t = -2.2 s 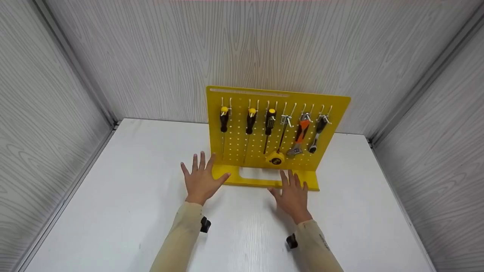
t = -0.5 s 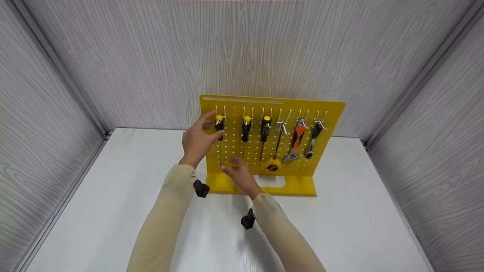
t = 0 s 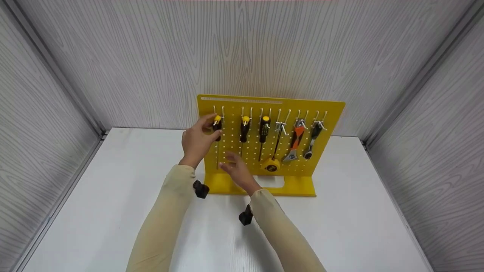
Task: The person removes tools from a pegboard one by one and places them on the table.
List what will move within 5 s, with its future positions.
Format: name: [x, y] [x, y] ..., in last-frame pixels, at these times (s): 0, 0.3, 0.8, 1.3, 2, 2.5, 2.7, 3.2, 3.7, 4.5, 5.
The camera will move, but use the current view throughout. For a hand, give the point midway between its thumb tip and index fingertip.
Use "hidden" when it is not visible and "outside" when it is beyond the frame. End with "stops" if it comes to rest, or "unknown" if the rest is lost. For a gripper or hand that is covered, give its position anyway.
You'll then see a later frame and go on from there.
long black and yellow screwdriver: [218, 138] [219, 138] [220, 139] [218, 143] [218, 143] [217, 145] [216, 145] [216, 148] [217, 152] [217, 171] [220, 187]
left hand: [217, 119] [216, 118] [216, 118] [216, 120] [215, 120] [215, 120] [215, 121] [213, 124] [212, 129] [200, 155] [200, 178]
right hand: [219, 153] [217, 152] [217, 155] [216, 160] [217, 160] [216, 163] [215, 165] [214, 168] [219, 174] [233, 185] [241, 194]

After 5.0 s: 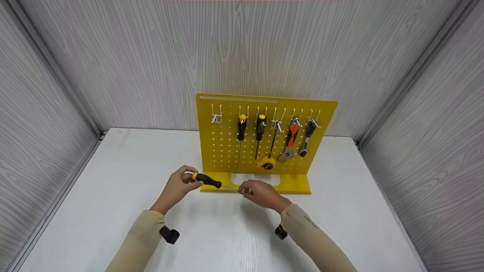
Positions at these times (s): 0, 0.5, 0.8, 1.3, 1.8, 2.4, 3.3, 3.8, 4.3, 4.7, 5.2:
long black and yellow screwdriver: [218, 184] [222, 198] [222, 201] stops
left hand: [198, 175] [204, 190] [204, 195] [203, 198] [202, 199] [202, 200] [202, 199] [200, 189] [206, 169] [217, 151] [226, 126]
right hand: [238, 191] [243, 199] [244, 199] [245, 199] [250, 202] [258, 200] [263, 200] [266, 196] [265, 185] [259, 177] [249, 165]

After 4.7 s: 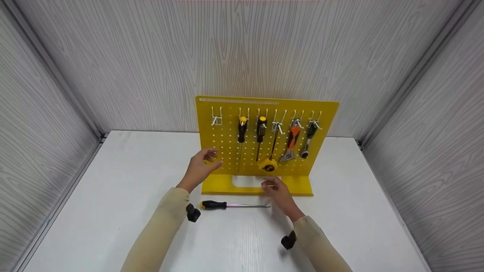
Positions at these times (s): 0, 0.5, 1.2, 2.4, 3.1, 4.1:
long black and yellow screwdriver: [241, 139] [241, 139] [241, 139] [242, 144] [241, 146] [241, 149]
left hand: [217, 153] [226, 128] [238, 129] [240, 126] [240, 129] [239, 133]
right hand: [260, 179] [250, 167] [241, 161] [233, 167] [237, 174] [235, 178]

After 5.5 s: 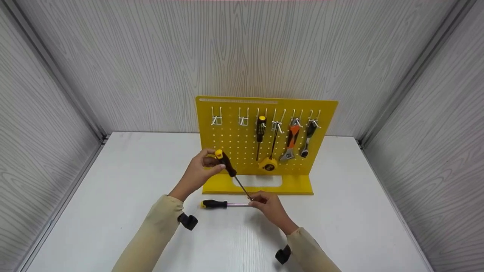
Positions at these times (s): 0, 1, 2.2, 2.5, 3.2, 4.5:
long black and yellow screwdriver: [232, 173] [223, 204] [224, 214] stops
left hand: [219, 157] [206, 195] [203, 211] [203, 211] [202, 212] [201, 203]
right hand: [246, 196] [254, 213] [258, 212] [257, 213] [262, 212] [267, 207]

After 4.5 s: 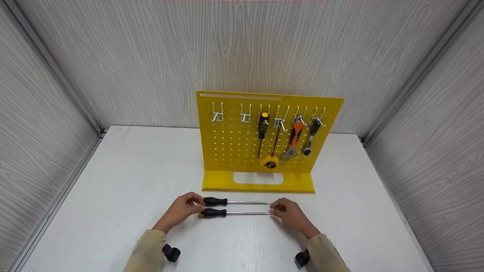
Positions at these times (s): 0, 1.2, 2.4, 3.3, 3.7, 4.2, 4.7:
screwdriver with yellow-dotted grip: [262, 134] [262, 134] [261, 135] [260, 140] [260, 143] [261, 145] [264, 151]
left hand: [201, 200] [232, 145] [259, 124] [260, 126] [260, 128] [261, 129] [263, 136]
right hand: [267, 206] [265, 162] [259, 144] [252, 156] [251, 161] [252, 162] [257, 168]

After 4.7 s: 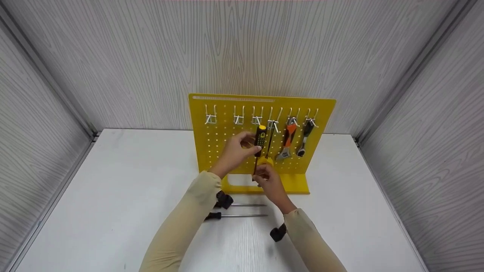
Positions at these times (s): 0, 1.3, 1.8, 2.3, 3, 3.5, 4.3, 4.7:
screwdriver with yellow-dotted grip: [258, 153] [244, 193] [236, 206] [228, 215] [224, 228] stops
left hand: [256, 138] [232, 178] [219, 193] [209, 206] [202, 225] [199, 229] [195, 226] [195, 226]
right hand: [251, 170] [250, 206] [249, 215] [248, 218] [247, 223] [245, 225] [249, 226] [249, 225]

